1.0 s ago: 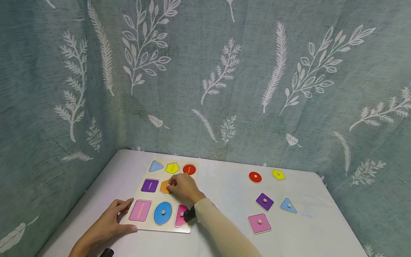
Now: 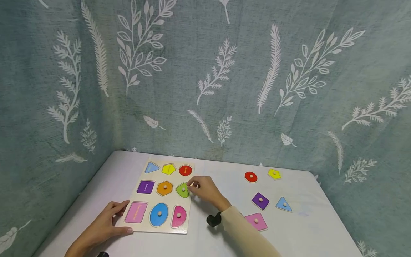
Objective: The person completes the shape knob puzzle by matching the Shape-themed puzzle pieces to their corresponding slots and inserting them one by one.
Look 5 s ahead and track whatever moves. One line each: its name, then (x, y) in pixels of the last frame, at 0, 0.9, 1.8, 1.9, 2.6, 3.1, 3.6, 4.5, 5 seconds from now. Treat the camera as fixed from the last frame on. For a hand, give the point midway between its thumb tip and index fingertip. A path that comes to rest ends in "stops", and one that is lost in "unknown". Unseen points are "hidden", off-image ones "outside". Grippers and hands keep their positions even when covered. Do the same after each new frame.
pink rectangle puzzle piece: (256, 222) (256, 222) (255, 223) (255, 223) (256, 221) (250, 218) (239, 214) (216, 205) (202, 204)
right hand: (183, 186) (236, 209) (249, 220) (249, 220) (249, 220) (244, 217) (233, 213) (211, 204) (197, 203)

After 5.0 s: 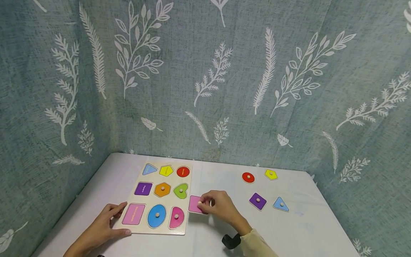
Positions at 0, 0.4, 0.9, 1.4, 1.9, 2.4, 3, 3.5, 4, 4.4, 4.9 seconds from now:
pink rectangle puzzle piece: (199, 205) (186, 205) (170, 209) (153, 213) (142, 215) (136, 216) (133, 217) (136, 211) (133, 216) (135, 213) (134, 212)
right hand: (194, 204) (182, 204) (166, 208) (150, 213) (140, 214) (134, 216) (130, 215) (134, 209) (131, 214) (132, 210) (131, 209)

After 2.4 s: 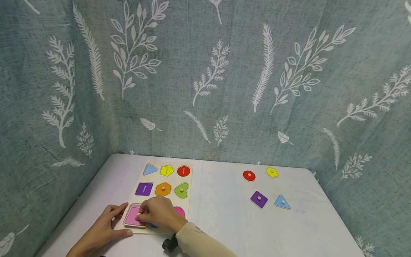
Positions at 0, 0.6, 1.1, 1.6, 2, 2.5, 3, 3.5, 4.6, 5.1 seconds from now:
right hand: (134, 216) (130, 216) (134, 210) (131, 215) (133, 211) (132, 209) (131, 211) (129, 210) (175, 192) (214, 187)

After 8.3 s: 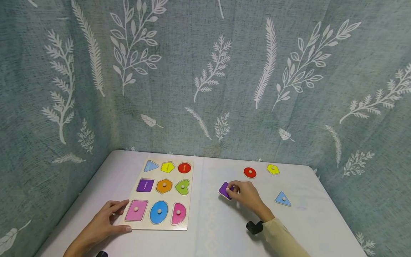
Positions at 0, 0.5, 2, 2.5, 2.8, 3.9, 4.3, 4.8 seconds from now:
purple square puzzle piece: (227, 190) (219, 187) (180, 185) (166, 186) (158, 189) (146, 191) (144, 188) (145, 185)
right hand: (222, 190) (214, 187) (175, 185) (161, 186) (153, 189) (142, 190) (139, 187) (138, 184)

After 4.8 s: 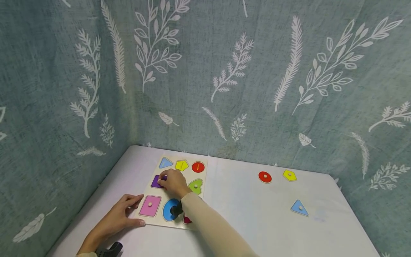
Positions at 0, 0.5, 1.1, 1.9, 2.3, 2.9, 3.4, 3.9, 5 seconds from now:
red circle puzzle piece: (265, 177) (265, 177) (265, 177) (265, 177) (265, 177) (265, 177) (265, 176) (261, 174) (244, 171)
right hand: (154, 181) (160, 180) (200, 175) (258, 176) (261, 176) (259, 175) (259, 174) (255, 172) (237, 170)

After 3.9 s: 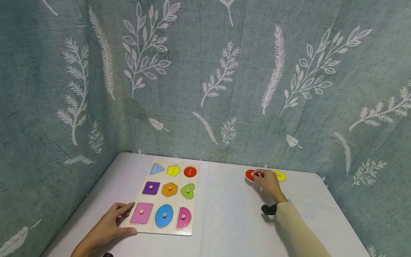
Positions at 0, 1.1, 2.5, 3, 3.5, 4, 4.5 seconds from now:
red circle puzzle piece: (252, 175) (235, 173) (208, 169) (198, 170) (191, 171) stops
right hand: (246, 174) (229, 172) (202, 169) (193, 170) (187, 171) stops

